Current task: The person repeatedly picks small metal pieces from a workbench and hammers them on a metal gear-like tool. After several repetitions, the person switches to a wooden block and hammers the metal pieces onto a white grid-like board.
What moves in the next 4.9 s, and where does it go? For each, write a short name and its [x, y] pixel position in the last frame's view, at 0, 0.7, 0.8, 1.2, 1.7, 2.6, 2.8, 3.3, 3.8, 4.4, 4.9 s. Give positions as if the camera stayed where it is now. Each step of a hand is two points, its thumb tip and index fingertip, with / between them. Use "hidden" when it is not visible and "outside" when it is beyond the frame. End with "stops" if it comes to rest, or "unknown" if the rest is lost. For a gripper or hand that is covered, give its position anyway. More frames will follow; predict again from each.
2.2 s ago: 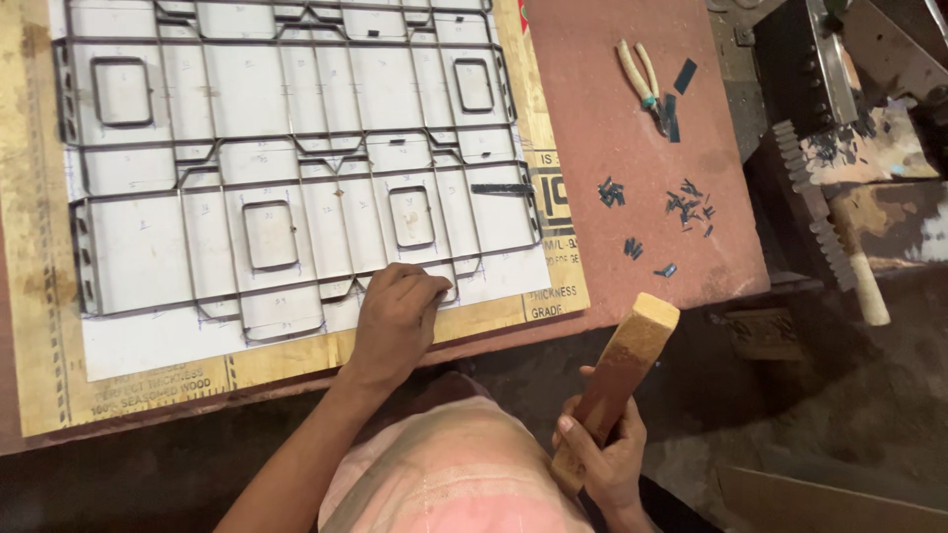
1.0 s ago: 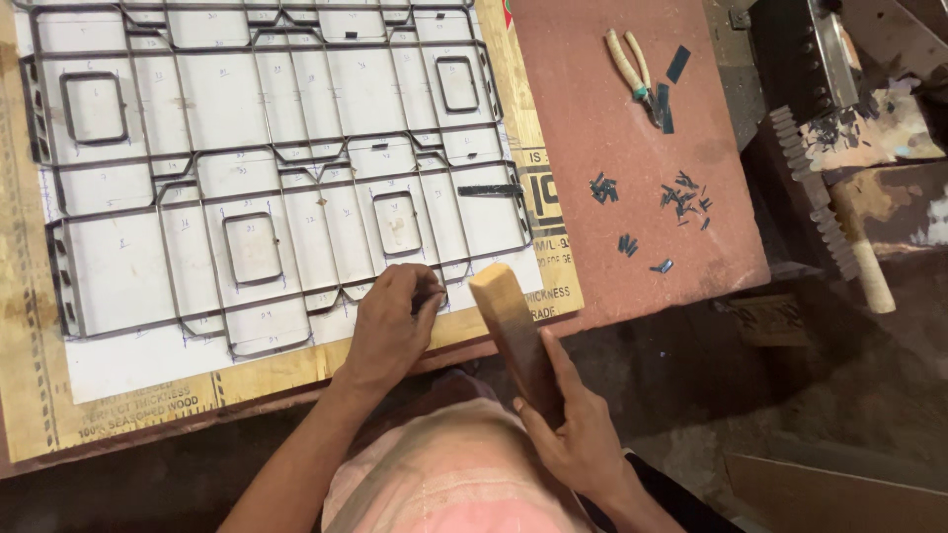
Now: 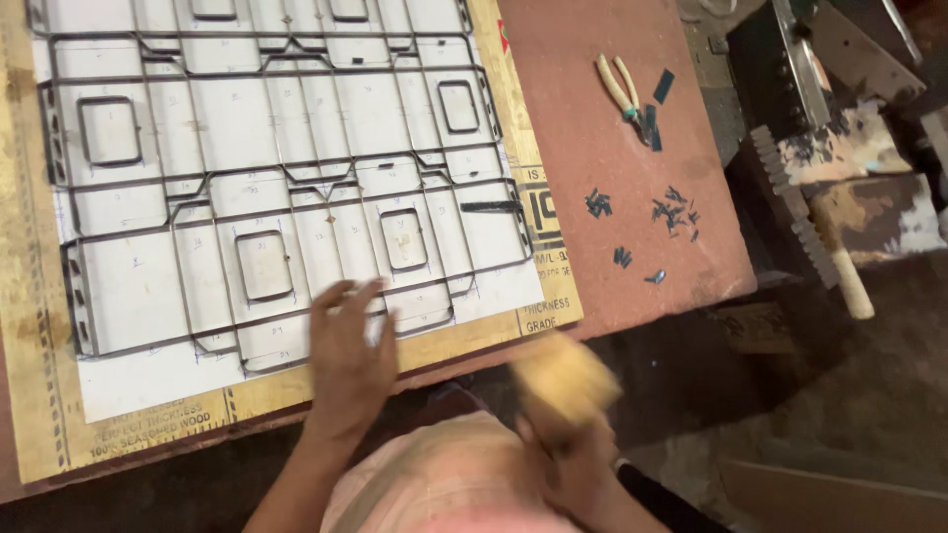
wooden block mallet: [560, 392] [481, 355] [511, 359] [609, 333] [638, 312] [666, 160] [497, 244] [401, 256] [276, 278] [493, 315] [501, 347]
left hand: [392, 316]/[383, 287] [317, 331]/[328, 297] [316, 335]/[325, 300] [365, 342]/[335, 312] [369, 338]/[348, 317] [319, 305]/[314, 294] [321, 311]/[316, 294] [215, 318]/[183, 299] [186, 313]/[162, 299] [187, 319]/[175, 303] [395, 396]/[384, 373]
right hand: [521, 408]/[537, 361] [509, 412]/[514, 352] [514, 404]/[520, 349] [567, 374]/[580, 315] [589, 319]/[611, 296] [554, 186]/[551, 167] [501, 276]/[496, 236] [392, 300]/[374, 265] [255, 319]/[219, 247] [478, 344]/[497, 303] [502, 370]/[503, 329]

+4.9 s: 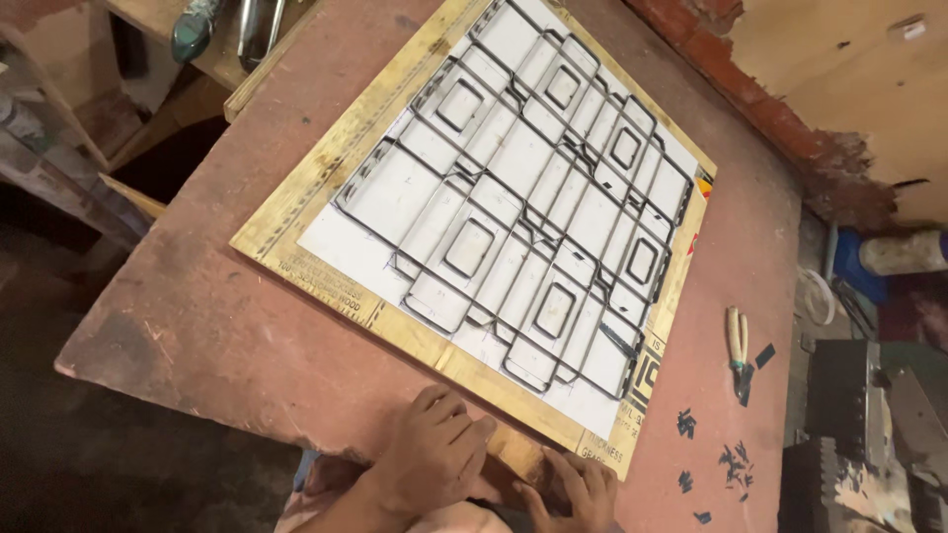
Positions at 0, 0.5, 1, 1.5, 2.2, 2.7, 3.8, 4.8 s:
wooden block mallet: [536, 465] [558, 494] [564, 490] [712, 405] [712, 504] outside outside outside
left hand: [484, 438]/[491, 415] [466, 436]/[476, 419] [454, 400]/[451, 391] [386, 259]/[365, 230] [380, 250]/[363, 236] [386, 257]/[372, 246] [603, 446]/[613, 427] [669, 444]/[676, 435]
right hand: [523, 485]/[551, 451] [514, 485]/[545, 451] [546, 488]/[562, 457] [707, 432]/[664, 380] [695, 517]/[703, 468] outside outside outside

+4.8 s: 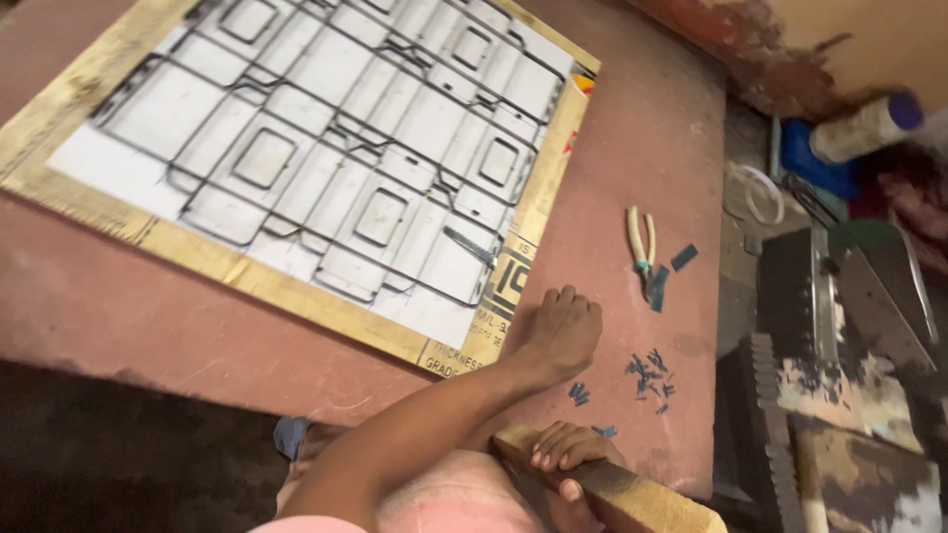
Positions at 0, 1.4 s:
wooden block mallet: [610, 484] [450, 401]
left hand: [581, 335]/[589, 325] [145, 226]/[145, 210]
right hand: [565, 484]/[567, 465] [412, 372]/[424, 364]

